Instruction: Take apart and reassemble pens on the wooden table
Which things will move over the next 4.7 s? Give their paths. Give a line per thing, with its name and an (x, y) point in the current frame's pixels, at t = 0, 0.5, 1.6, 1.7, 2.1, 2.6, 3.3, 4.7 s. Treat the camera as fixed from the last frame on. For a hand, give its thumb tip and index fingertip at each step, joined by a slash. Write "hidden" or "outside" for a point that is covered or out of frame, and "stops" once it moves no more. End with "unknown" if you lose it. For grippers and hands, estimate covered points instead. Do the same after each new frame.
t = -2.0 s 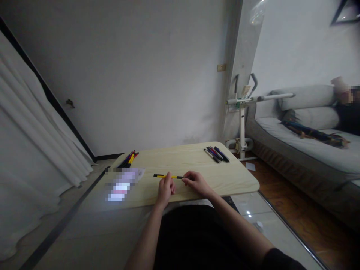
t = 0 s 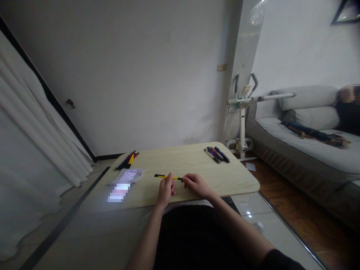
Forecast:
left hand: (172, 175)/(172, 188) (172, 174)/(172, 188) (170, 174)/(171, 187) (170, 174)/(171, 187) (171, 174)/(172, 187) (170, 174)/(171, 187) (171, 174)/(172, 187) (174, 177)/(177, 178)

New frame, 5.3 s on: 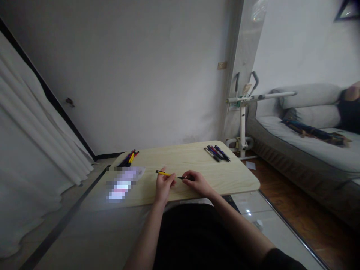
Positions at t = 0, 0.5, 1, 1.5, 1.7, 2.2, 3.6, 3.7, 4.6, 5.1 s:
yellow and black pen: (172, 175) (172, 175) (178, 175) (185, 175) (184, 176) (184, 177) (182, 177) stops
left hand: (175, 175)/(168, 169) (168, 172)/(168, 171) (174, 174)/(168, 172) (183, 180)/(183, 177) (183, 180)/(184, 179) (183, 181)/(184, 180) (183, 181)/(185, 180) (183, 181)/(185, 179) (182, 180)/(184, 178) (183, 180)/(183, 181)
right hand: (184, 181)/(183, 179) (184, 181)/(183, 179) (187, 177)/(186, 175) (191, 170)/(190, 171) (191, 170)/(189, 171) (189, 172)/(188, 175) stops

